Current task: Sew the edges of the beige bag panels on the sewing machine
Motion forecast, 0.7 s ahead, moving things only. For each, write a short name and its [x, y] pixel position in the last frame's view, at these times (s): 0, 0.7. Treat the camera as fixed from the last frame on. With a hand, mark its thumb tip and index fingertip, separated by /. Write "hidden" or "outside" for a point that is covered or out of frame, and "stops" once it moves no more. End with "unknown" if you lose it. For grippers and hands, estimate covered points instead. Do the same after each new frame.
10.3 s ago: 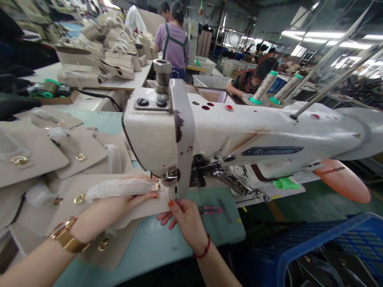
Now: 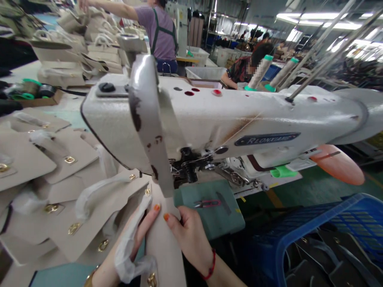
left hand: [157, 211]/[157, 193] [158, 225]/[158, 205]

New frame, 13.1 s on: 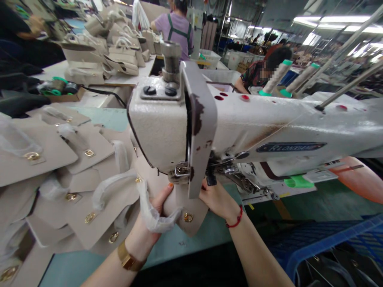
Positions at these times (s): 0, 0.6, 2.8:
beige bag panel with wrapped handle: [171, 199] [170, 200] [157, 195]
left hand: [174, 181]/[169, 173] [176, 183]/[172, 174] [168, 202]/[167, 199]
right hand: [190, 187]/[189, 198] [187, 187]/[191, 199] [175, 202]/[168, 216]

